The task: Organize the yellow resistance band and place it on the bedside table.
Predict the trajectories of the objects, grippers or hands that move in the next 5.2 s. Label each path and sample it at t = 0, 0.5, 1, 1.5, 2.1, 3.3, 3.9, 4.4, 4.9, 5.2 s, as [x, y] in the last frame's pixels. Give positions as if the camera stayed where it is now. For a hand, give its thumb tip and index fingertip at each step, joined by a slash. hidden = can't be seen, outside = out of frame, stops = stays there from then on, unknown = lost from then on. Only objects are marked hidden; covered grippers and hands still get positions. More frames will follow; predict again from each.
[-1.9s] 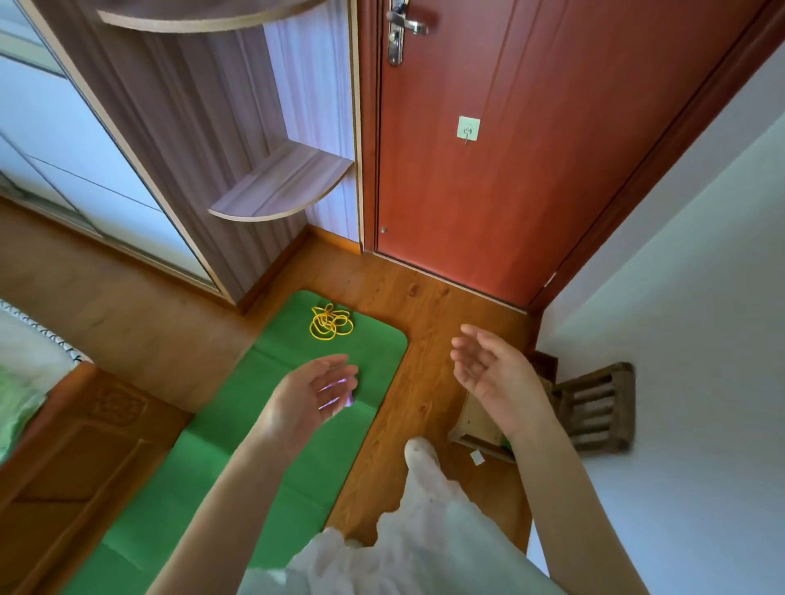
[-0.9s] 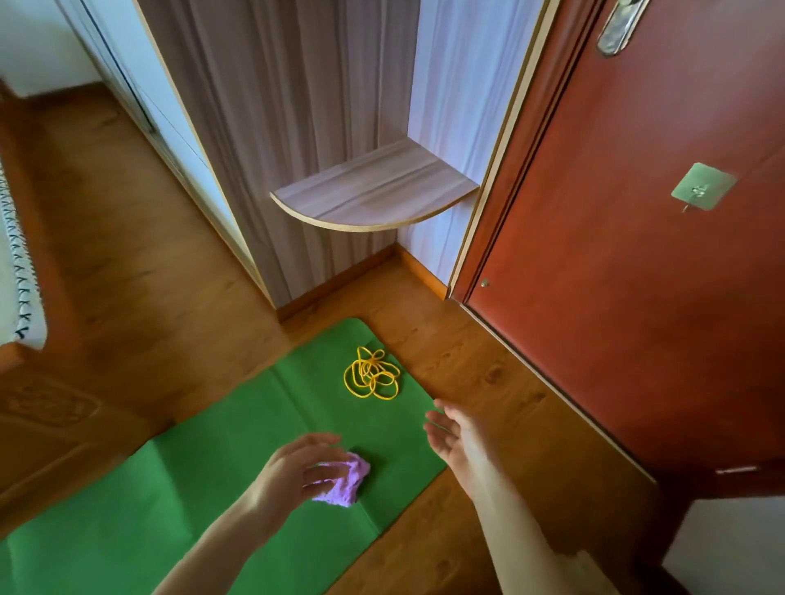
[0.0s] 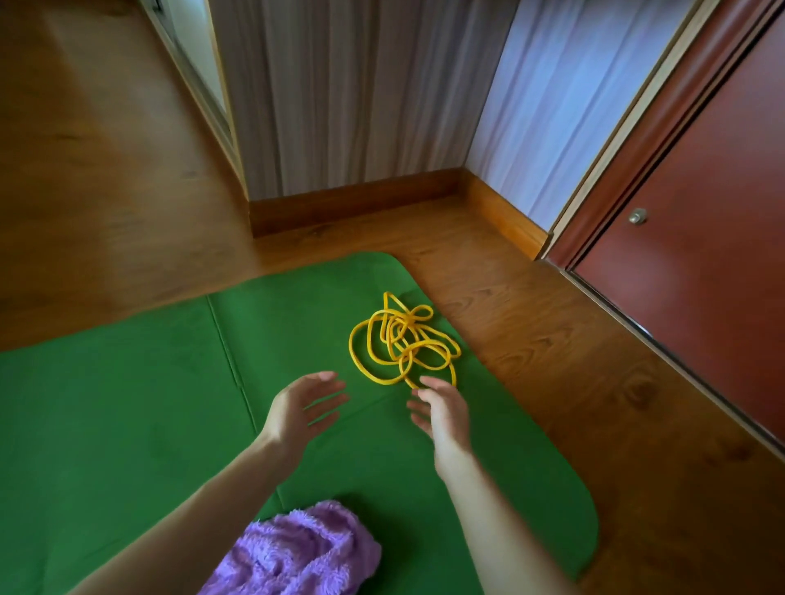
yellow resistance band: [402, 337] [402, 337] [405, 343] [398, 372] [368, 412] [321, 478] [339, 494] [329, 507] [323, 511] [318, 520]
left hand: [323, 380]/[340, 376] [311, 372]/[327, 372] [317, 415]/[327, 408] [300, 420]/[316, 416] [354, 464]/[298, 356] [285, 430]/[292, 450] [308, 432]/[344, 411] [304, 437]/[364, 411] [300, 490]/[354, 437] [360, 528]/[365, 487]
right hand: [419, 396]/[417, 380] [388, 352]/[413, 316] [396, 375]/[411, 362] [392, 401]/[396, 393] [355, 416]/[345, 380] [296, 497]/[320, 406] [297, 446]/[294, 451] [281, 437]/[302, 443] [314, 455]/[312, 472] [291, 467]/[314, 502]

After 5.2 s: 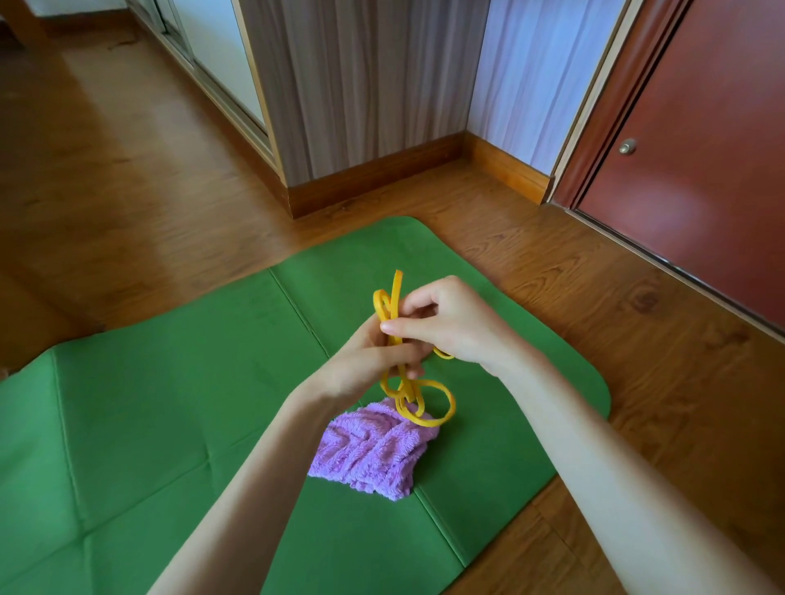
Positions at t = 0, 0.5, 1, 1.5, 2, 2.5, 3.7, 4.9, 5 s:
yellow resistance band: [400, 356] [378, 345] [317, 331] [329, 355] [331, 367] [319, 348] [348, 339] [373, 326] [369, 327]
left hand: [427, 351]/[426, 333] [346, 278]/[359, 274] [255, 259]/[263, 258] [232, 335]/[229, 331] [211, 340]/[209, 337] [253, 272]/[256, 274] [354, 322]/[356, 332] [390, 336]/[393, 335] [399, 348]/[395, 344]
right hand: [380, 320]/[397, 340] [369, 399]/[364, 372] [385, 371]/[396, 388] [446, 327]/[432, 319] [416, 362]/[400, 377] [393, 395]/[402, 341] [375, 309]/[377, 330] [397, 326]/[393, 304] [390, 327]/[393, 306]

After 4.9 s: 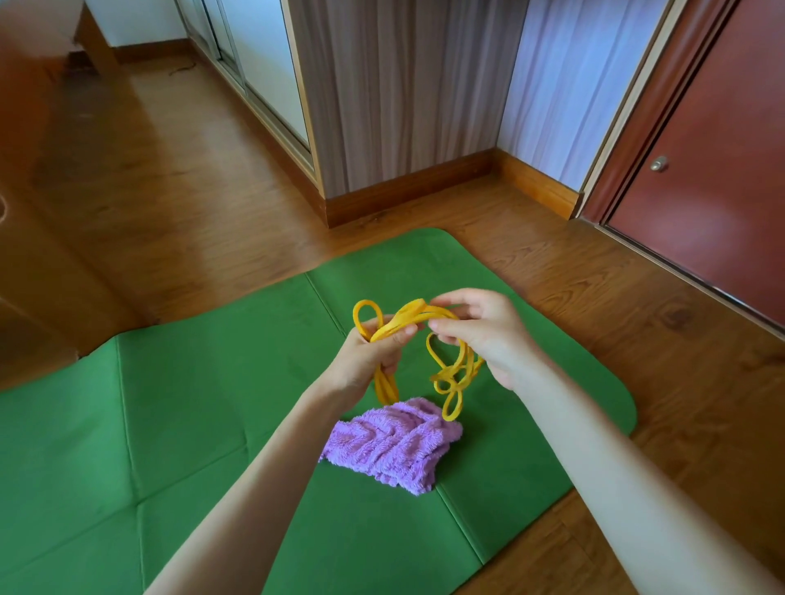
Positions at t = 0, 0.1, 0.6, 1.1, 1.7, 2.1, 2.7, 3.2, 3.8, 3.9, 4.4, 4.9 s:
yellow resistance band: [405, 324] [401, 325] [400, 349] [363, 325] [313, 339] [387, 348] [366, 352] [373, 345] [386, 353] [386, 354] [396, 373] [359, 355]
left hand: [420, 334]/[423, 333] [428, 345]/[424, 341] [420, 334]/[423, 343] [365, 286]/[370, 292] [330, 292]/[318, 305] [411, 325]/[411, 338] [390, 323]/[389, 335] [402, 330]/[396, 341] [431, 372]/[432, 351] [437, 373]/[427, 356] [415, 340]/[423, 354] [359, 310]/[363, 313]
right hand: [427, 325]/[423, 305] [421, 326]/[424, 306] [418, 288]/[410, 284] [405, 375]/[378, 343] [425, 360]/[426, 365] [419, 316]/[422, 329] [415, 344]/[428, 361] [438, 284]/[411, 315] [400, 320]/[415, 350] [396, 330]/[417, 356] [392, 322]/[403, 339] [394, 415]/[390, 408]

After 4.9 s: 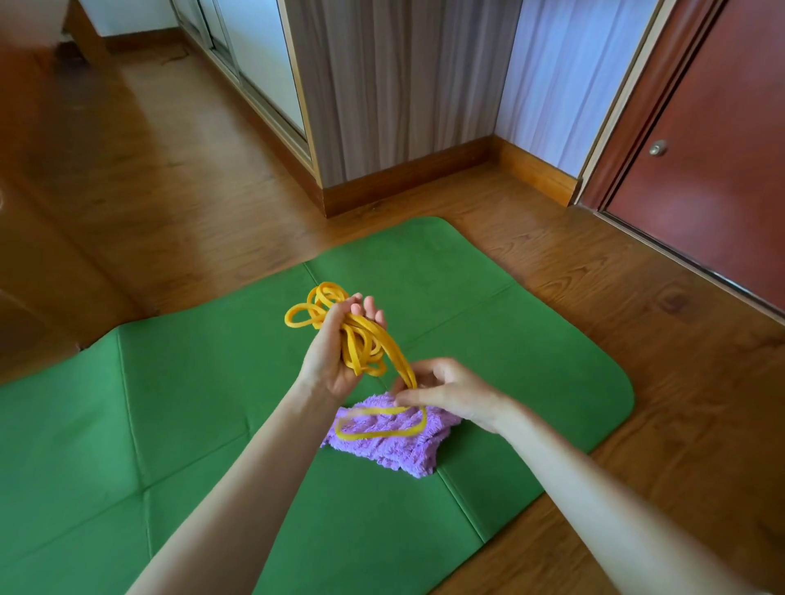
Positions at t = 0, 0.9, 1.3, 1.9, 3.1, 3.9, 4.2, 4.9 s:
yellow resistance band: [359, 340] [373, 362] [399, 360] [395, 357] [354, 358] outside hidden hidden
left hand: [359, 295]/[363, 298] [392, 337]/[395, 352] [391, 319]/[432, 334] [435, 369]/[435, 352] [375, 335]/[371, 332] outside unknown
right hand: [396, 398]/[391, 392] [408, 330]/[415, 338] [400, 310]/[403, 323] [403, 294]/[393, 311] [467, 309]/[433, 319] outside unknown

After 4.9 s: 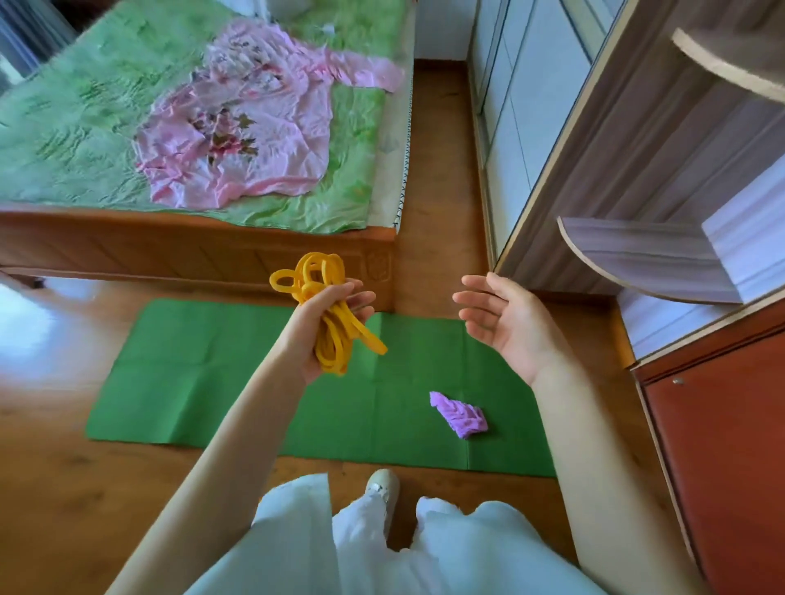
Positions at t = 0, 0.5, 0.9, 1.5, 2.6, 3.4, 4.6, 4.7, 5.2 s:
yellow resistance band: [329, 312] [120, 490] outside outside outside outside outside outside outside
left hand: [353, 286]/[364, 285] [134, 439]/[150, 426] outside outside outside outside outside outside outside
right hand: [484, 275]/[462, 279] [309, 330]/[288, 341] [55, 397]/[25, 419] outside outside outside outside outside outside

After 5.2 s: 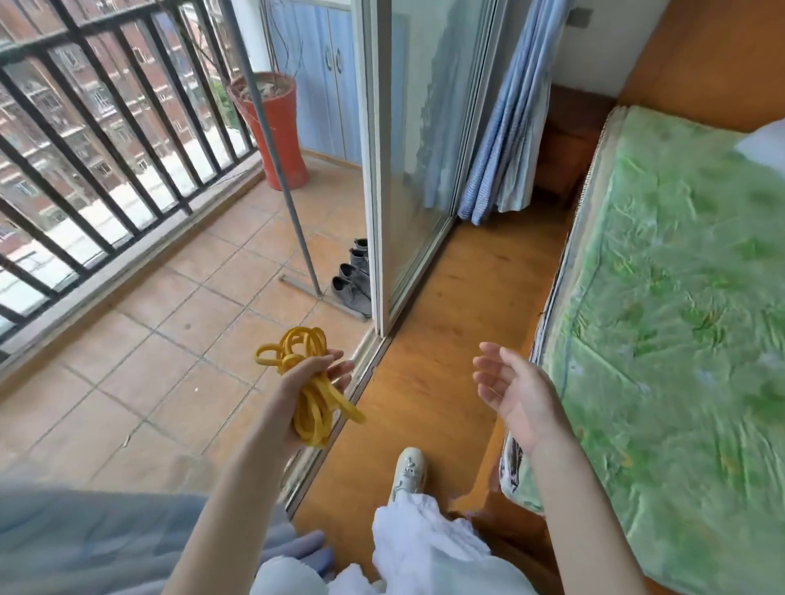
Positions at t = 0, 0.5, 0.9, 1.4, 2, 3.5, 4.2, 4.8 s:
yellow resistance band: [309, 385] [401, 216] [450, 150] [491, 78] [565, 49] [588, 10] [556, 40] [535, 55]
left hand: [337, 359]/[348, 356] [422, 203]/[430, 202] [472, 141]/[475, 144] [506, 73]/[514, 71] [578, 44]/[585, 44] [595, 7]/[600, 5] [560, 39]/[561, 38] [541, 56]/[540, 56]
right hand: [497, 352]/[478, 346] [540, 214]/[526, 207] [568, 160]/[555, 158] [603, 99]/[591, 96] [656, 54]/[648, 51] [653, 3]/[648, 2] [630, 7]/[626, 5] [597, 28]/[591, 30]

